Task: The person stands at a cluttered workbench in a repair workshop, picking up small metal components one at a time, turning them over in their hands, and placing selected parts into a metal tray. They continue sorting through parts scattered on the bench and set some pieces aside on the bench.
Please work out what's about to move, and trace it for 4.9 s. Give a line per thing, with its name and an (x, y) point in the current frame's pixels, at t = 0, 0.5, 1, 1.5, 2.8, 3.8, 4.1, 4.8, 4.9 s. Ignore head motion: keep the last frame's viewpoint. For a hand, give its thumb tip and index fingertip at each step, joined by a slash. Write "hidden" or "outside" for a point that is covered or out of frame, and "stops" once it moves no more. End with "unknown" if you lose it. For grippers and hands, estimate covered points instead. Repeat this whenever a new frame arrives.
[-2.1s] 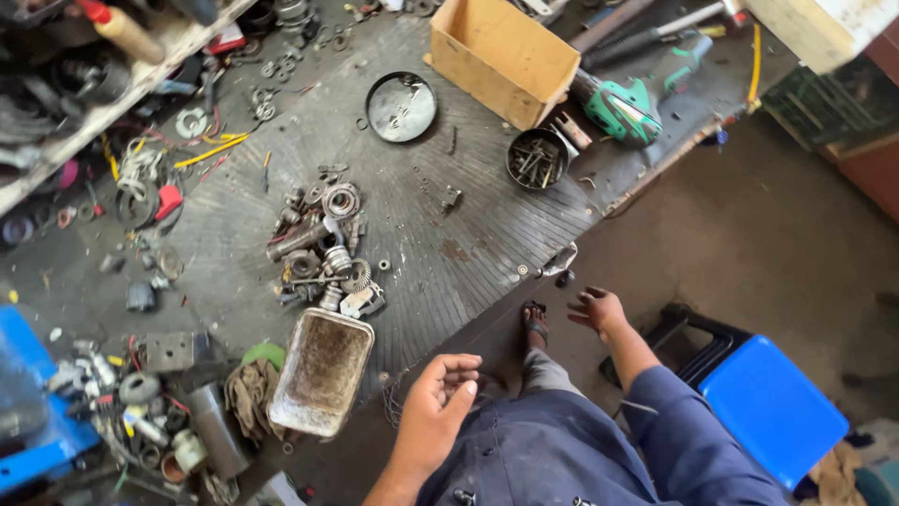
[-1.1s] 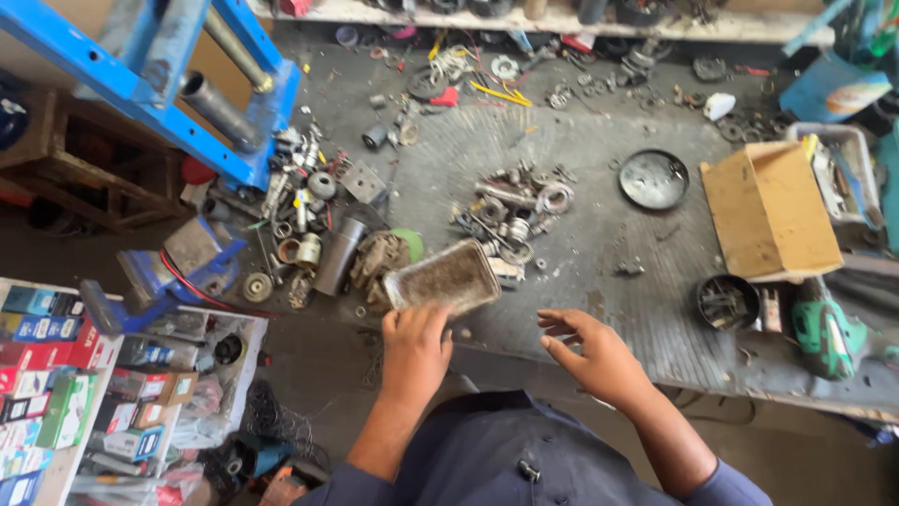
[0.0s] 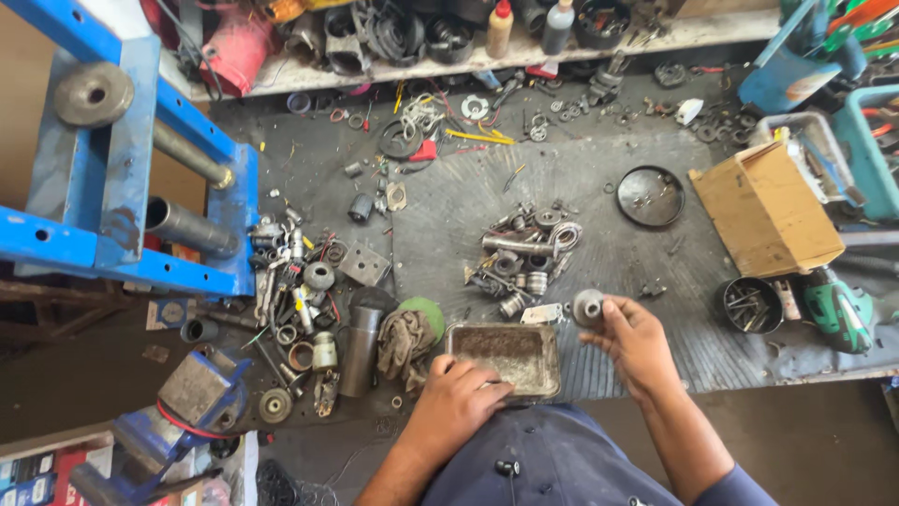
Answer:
round steel gear: (589, 306) (525, 372) (536, 353) (529, 351) hidden hidden hidden (523, 354) (523, 354)
black and white tool switch: (542, 313) (542, 313) (542, 313) (542, 313) (581, 375) (580, 371) (585, 377) (654, 390) (684, 391)
left hand: (500, 401)/(507, 385) (515, 385)/(514, 364) (531, 360)/(529, 345) (529, 372)/(531, 348) (582, 398)/(592, 331) (591, 394)/(591, 338) (596, 401)/(598, 350) (684, 416)/(696, 362) (722, 418)/(740, 368)
right hand: (604, 304)/(591, 300) (547, 373)/(539, 355) (561, 357)/(561, 337) (560, 353)/(566, 335) (607, 350)/(574, 356) (593, 399)/(598, 339) (598, 405)/(605, 349) (665, 412)/(665, 371) (695, 410)/(690, 372)

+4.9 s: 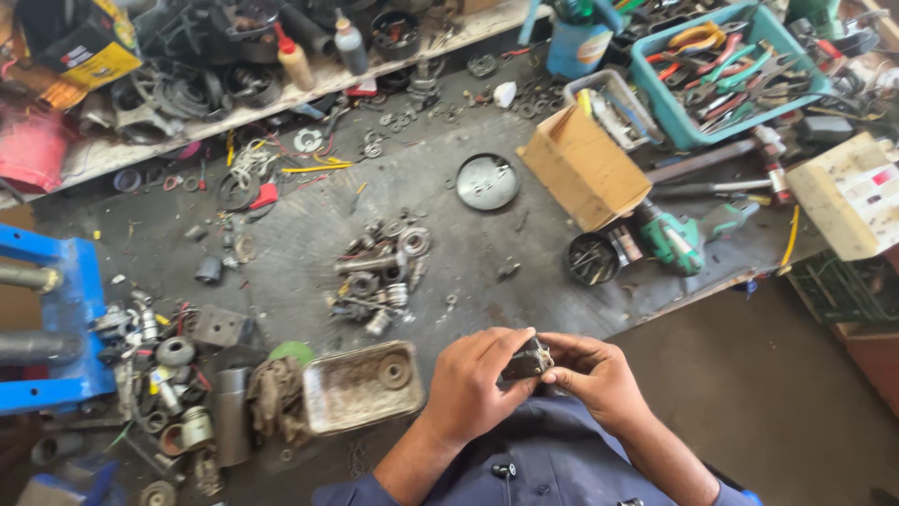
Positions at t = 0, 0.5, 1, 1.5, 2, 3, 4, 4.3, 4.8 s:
black and white tool switch: (525, 361) (675, 311) (712, 306) (757, 273) (748, 246) (748, 246) hidden hidden hidden
ribbed silver piston: (398, 294) (398, 294) (398, 294) (398, 294) (398, 294) (398, 294) (391, 302) (418, 308) (402, 327)
left hand: (534, 381)/(529, 331) (718, 323)/(717, 272) (754, 313)/(762, 267) (779, 278)/(782, 231) (735, 294)/(724, 293) (476, 368)/(536, 314) (361, 334)/(349, 319) (382, 334)/(361, 308) (355, 316)/(352, 302)
right hand: (545, 376)/(539, 339) (687, 328)/(671, 301) (720, 318)/(703, 296) (780, 275)/(776, 258) (753, 288)/(747, 289) (564, 374)/(541, 336) (393, 321)/(391, 295) (411, 323)/(416, 299) (414, 335)/(407, 321)

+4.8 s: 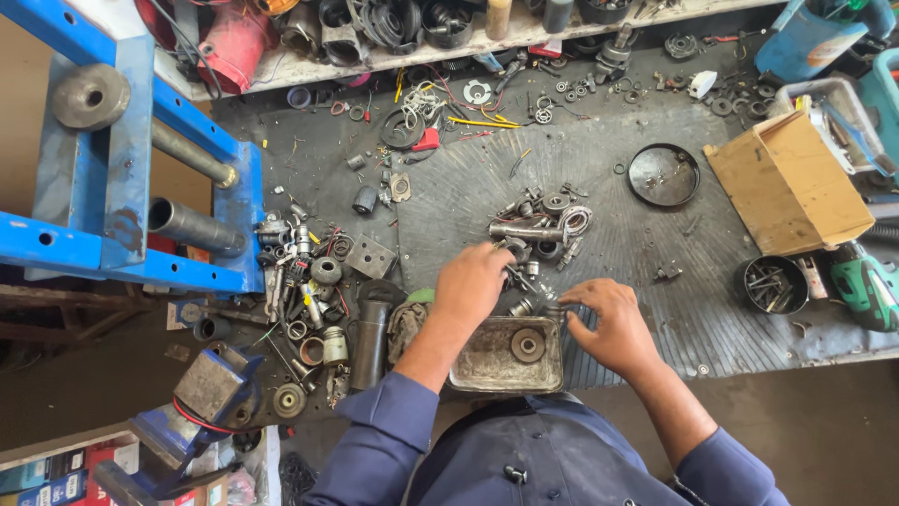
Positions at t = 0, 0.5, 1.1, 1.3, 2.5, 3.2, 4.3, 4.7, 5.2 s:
metal bearing ring with stem: hidden (515, 256) (515, 256) (515, 256) (548, 266) (568, 284) hidden hidden hidden
left hand: (509, 282)/(510, 267) (482, 289)/(487, 279) (501, 304)/(500, 280) (520, 307)/(518, 287) (505, 336)/(500, 326) (513, 338)/(502, 333) (526, 328)/(513, 326) (491, 325)/(482, 310) (482, 327)/(483, 309)
right hand: (570, 316)/(565, 301) (535, 290)/(538, 260) (552, 286)/(556, 270) (553, 294)/(556, 274) (541, 271)/(542, 254) (587, 295)/(577, 280) (731, 388)/(701, 370) (695, 427)/(684, 426) (558, 245)/(561, 211)

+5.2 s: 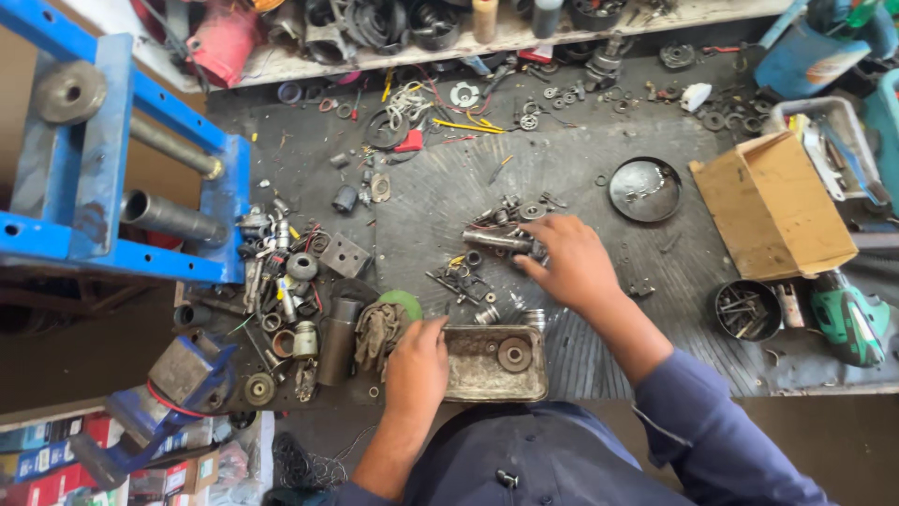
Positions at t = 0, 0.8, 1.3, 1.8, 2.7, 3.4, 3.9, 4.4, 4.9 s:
long steel tube: (500, 242) (491, 353) (403, 283) (398, 294) stops
flanged bearing housing: (549, 232) (549, 232) (554, 231) (565, 300) (600, 351) (598, 364) (812, 369) (806, 340) (806, 340)
left hand: (441, 336)/(444, 318) (484, 370)/(487, 343) (404, 304)/(384, 294) (520, 321)/(513, 277) (572, 361)/(581, 348) (592, 376)/(593, 360) (610, 345)/(614, 333) (628, 372)/(631, 348) (562, 376)/(559, 360)
right hand: (521, 259)/(526, 225) (495, 375)/(496, 352) (549, 239)/(553, 214) (578, 310)/(593, 317) (608, 360)/(624, 353) (610, 381)/(623, 376) (800, 376)/(819, 381) (753, 352)/(790, 328) (585, 296)/(577, 272)

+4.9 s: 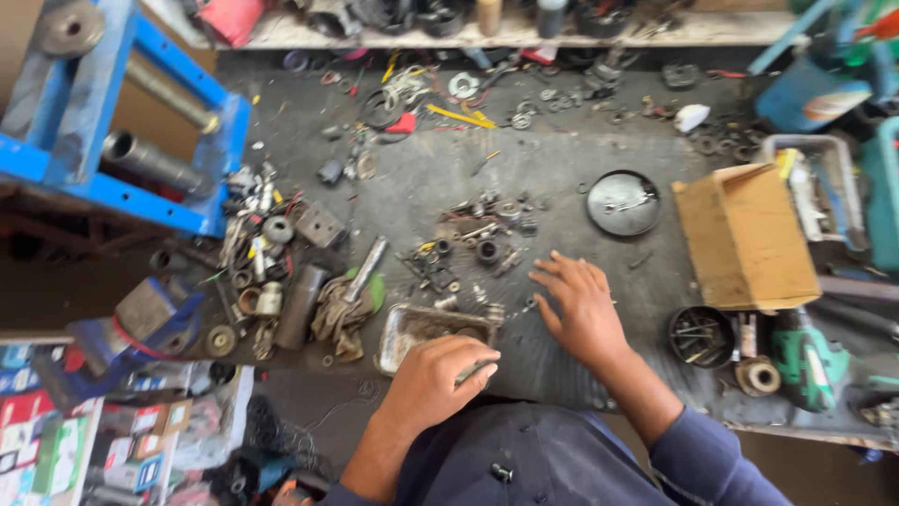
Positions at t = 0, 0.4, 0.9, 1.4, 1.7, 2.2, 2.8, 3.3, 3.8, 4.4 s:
short stepped steel shaft: (508, 263) (511, 262) (446, 327) (429, 336) (429, 346) (426, 325) (426, 333) (432, 345) (416, 342) hidden
left hand: (492, 369)/(492, 354) (421, 346)/(422, 334) (433, 334)/(446, 312) (394, 320)/(423, 325) (392, 350)/(417, 328) (398, 321)/(412, 313) (408, 336)/(420, 324) (412, 351)/(422, 338) (414, 347)/(413, 337) (405, 347)/(411, 329)
right hand: (539, 299)/(534, 274) (516, 275)/(511, 258) (458, 341)/(459, 321) (444, 349)/(444, 334) (447, 352)/(441, 341) (447, 350)/(447, 344) (436, 347)/(443, 335) (451, 347)/(450, 339) (480, 344)/(485, 330) (495, 339)/(504, 327)

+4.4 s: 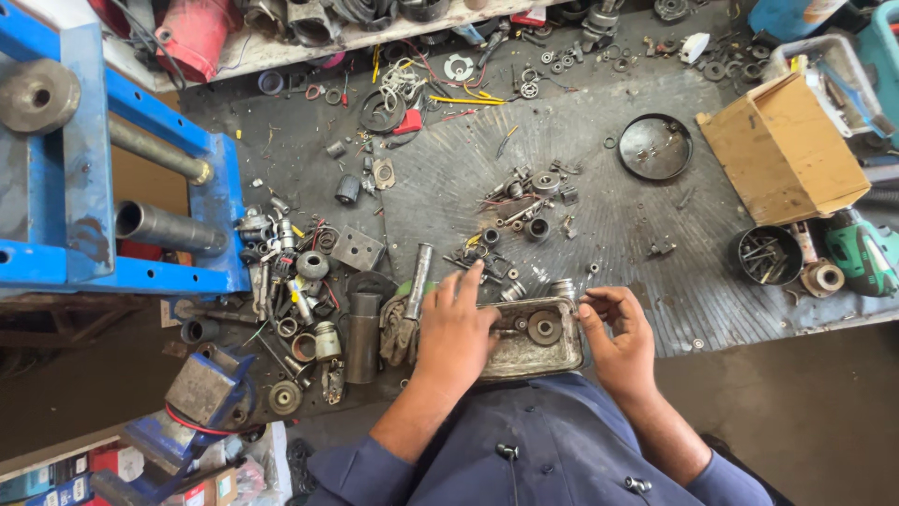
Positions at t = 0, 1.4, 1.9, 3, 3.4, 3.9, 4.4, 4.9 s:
flat brownish metal strip: hidden hidden hidden hidden hidden (519, 188) (514, 190) (466, 193)
left hand: (495, 343)/(495, 324) (526, 222)/(523, 224) (511, 220)/(509, 220) (516, 270)/(475, 245) (492, 197)/(493, 188) (516, 200)/(506, 178) (508, 206)/(495, 199) (470, 208)/(471, 191)
right hand: (584, 309)/(589, 295) (575, 243)/(583, 224) (540, 232)/(541, 211) (538, 213)/(535, 198) (561, 224)/(562, 207) (634, 171)/(635, 158) (539, 176)/(535, 160) (512, 194)/(506, 185)

